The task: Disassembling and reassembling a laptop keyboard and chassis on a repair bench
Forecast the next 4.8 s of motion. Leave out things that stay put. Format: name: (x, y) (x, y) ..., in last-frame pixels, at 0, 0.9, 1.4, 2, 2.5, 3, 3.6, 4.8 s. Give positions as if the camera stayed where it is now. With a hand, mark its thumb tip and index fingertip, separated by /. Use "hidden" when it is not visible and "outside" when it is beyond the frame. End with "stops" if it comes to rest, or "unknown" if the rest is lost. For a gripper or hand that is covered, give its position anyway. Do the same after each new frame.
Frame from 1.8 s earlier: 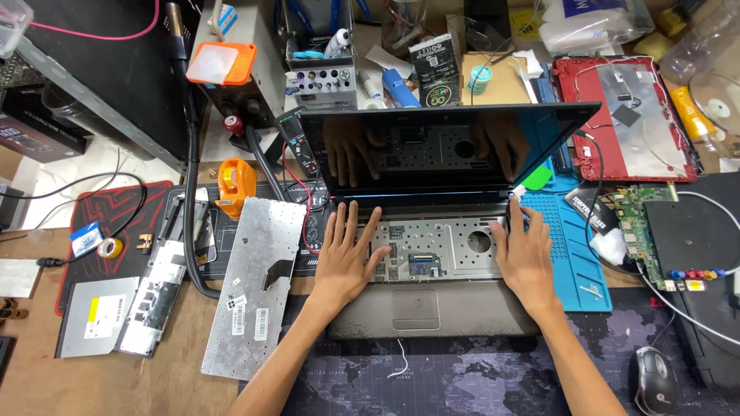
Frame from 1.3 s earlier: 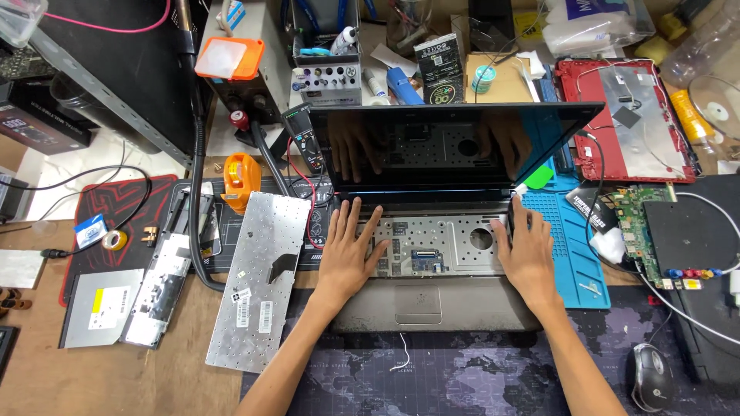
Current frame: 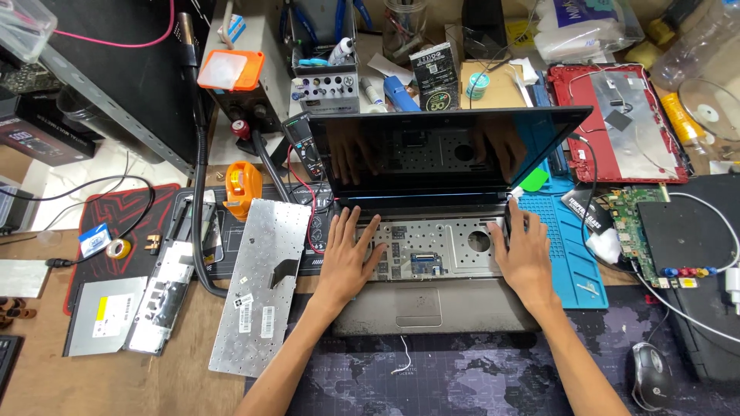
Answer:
gray Acer laptop: (425, 215) (425, 215) (424, 213) (424, 209) (421, 197) stops
left hand: (384, 245)/(379, 218) (362, 345)/(348, 326) (347, 334)/(348, 325) (347, 337)/(348, 322) (343, 296)/(340, 282) (343, 273)/(337, 257) (345, 288)/(321, 244) (351, 291)/(322, 252)
right hand: (492, 227)/(511, 205) (367, 340)/(366, 317) (363, 335)/(360, 329) (370, 330)/(362, 323) (363, 297)/(359, 285) (356, 269)/(354, 263) (369, 289)/(366, 275) (364, 282)/(359, 276)

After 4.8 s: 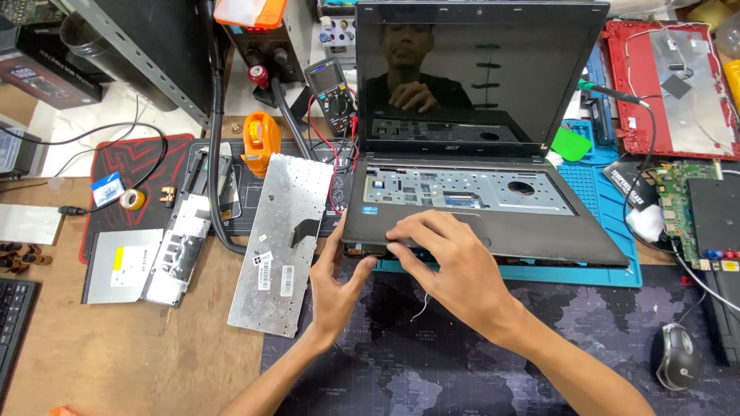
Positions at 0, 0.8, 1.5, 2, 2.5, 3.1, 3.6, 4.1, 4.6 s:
gray Acer laptop: (459, 157) (460, 159) (467, 160) (474, 159) (479, 160) (483, 159) (474, 166) (457, 177) (457, 177)
left hand: (377, 257)/(347, 215) (378, 255)/(378, 236) (468, 266)/(478, 252) (500, 264)/(504, 257) (534, 271)/(546, 260) (594, 269)/(608, 258) (568, 293)/(577, 285) (538, 313)/(557, 250) (529, 228)/(518, 179)
right hand: (396, 249)/(390, 242) (408, 252)/(392, 247) (495, 255)/(495, 241) (538, 259)/(536, 261) (562, 264)/(565, 257) (615, 265)/(618, 259) (598, 273)/(596, 256) (550, 260)/(557, 225) (529, 202)/(542, 178)

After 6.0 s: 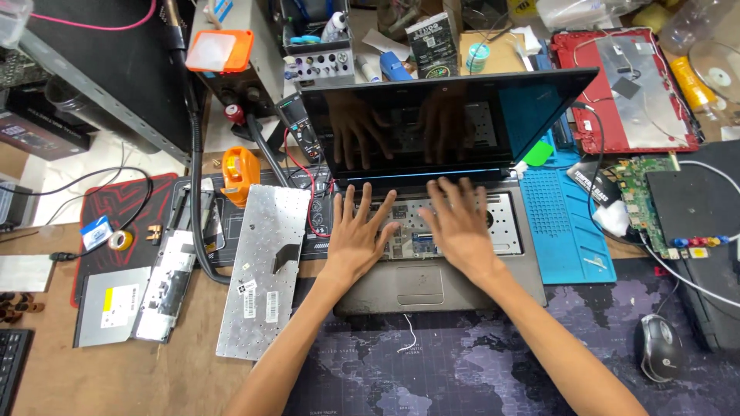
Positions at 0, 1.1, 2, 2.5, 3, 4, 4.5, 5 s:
left hand: (396, 224)/(395, 192) (371, 214)/(374, 192) (345, 224)/(335, 233) (342, 224)/(333, 234) (345, 205)/(338, 212) (479, 233)/(471, 199) (499, 226)/(493, 190) (499, 225)/(494, 191)
right hand: (419, 214)/(430, 189) (385, 216)/(385, 191) (386, 214)/(381, 191) (382, 219)/(382, 193) (381, 220)/(382, 193) (481, 213)/(491, 182) (503, 206)/(498, 184) (502, 205)/(498, 183)

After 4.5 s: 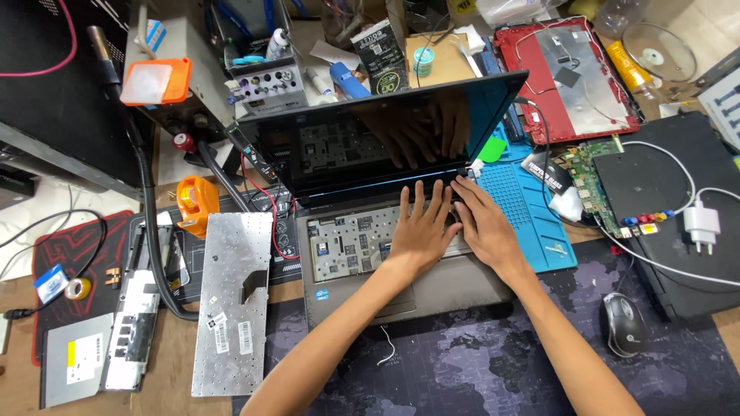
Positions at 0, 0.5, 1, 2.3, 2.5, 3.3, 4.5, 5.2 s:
gray Acer laptop: (393, 198) (393, 198) (393, 198) (393, 198) (393, 198) (384, 194) (382, 187) (389, 230)
left hand: (461, 225)/(450, 190) (460, 224)/(451, 191) (458, 224)/(450, 191) (296, 272)/(316, 249) (298, 272)/(315, 249) (295, 266)/(306, 249) (304, 244)/(309, 216) (279, 292)/(296, 269)
right hand: (460, 206)/(453, 185) (459, 206)/(453, 184) (458, 209)/(452, 187) (481, 221)/(487, 203) (480, 221)/(486, 210) (485, 213)/(488, 193) (474, 217)/(471, 192) (513, 241)/(502, 226)

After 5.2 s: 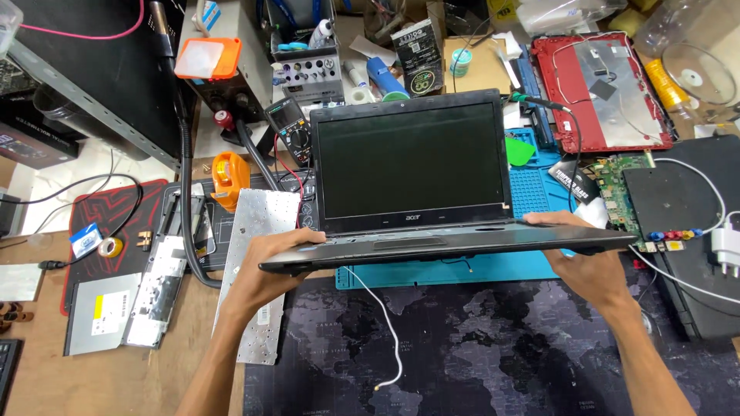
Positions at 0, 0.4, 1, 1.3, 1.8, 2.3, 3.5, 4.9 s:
gray Acer laptop: (416, 214) (421, 229) (422, 232) (421, 226) (416, 183) stops
laptop keyboard with silver back: (257, 275) (257, 275) (257, 275) (257, 275) (257, 275) (257, 275) (254, 273) (393, 225)
left hand: (304, 263)/(323, 243) (319, 276)/(327, 259) (316, 280)/(331, 259) (316, 264)/(337, 254) (327, 224)/(345, 215) (327, 217)/(348, 207) (296, 253)/(261, 216) (368, 240)/(351, 202)
right hand: (537, 237)/(527, 222) (535, 259)/(530, 242) (542, 268)/(532, 250) (536, 270)/(530, 245) (521, 218)/(502, 206) (521, 214)/(496, 202) (318, 238)/(309, 234) (430, 224)/(424, 176)

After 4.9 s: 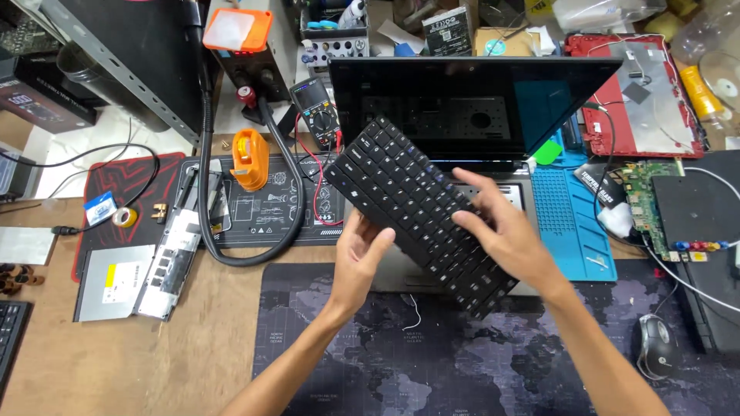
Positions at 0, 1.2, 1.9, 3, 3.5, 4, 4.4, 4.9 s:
laptop keyboard with silver back: (422, 216) (454, 250) (449, 253) (449, 272) (449, 273) (447, 271) (439, 267) (438, 266)
left hand: (393, 230)/(378, 190) (444, 241)/(442, 217) (440, 224)/(444, 226) (430, 213)/(433, 206) (433, 225)/(435, 215) (416, 224)/(425, 221) (415, 221)/(425, 220) (409, 219)/(424, 221)
right hand: (458, 218)/(456, 169) (466, 285)/(451, 271) (463, 238)/(451, 233) (450, 239)/(452, 233) (452, 235)/(453, 230) (448, 233)/(453, 230) stops

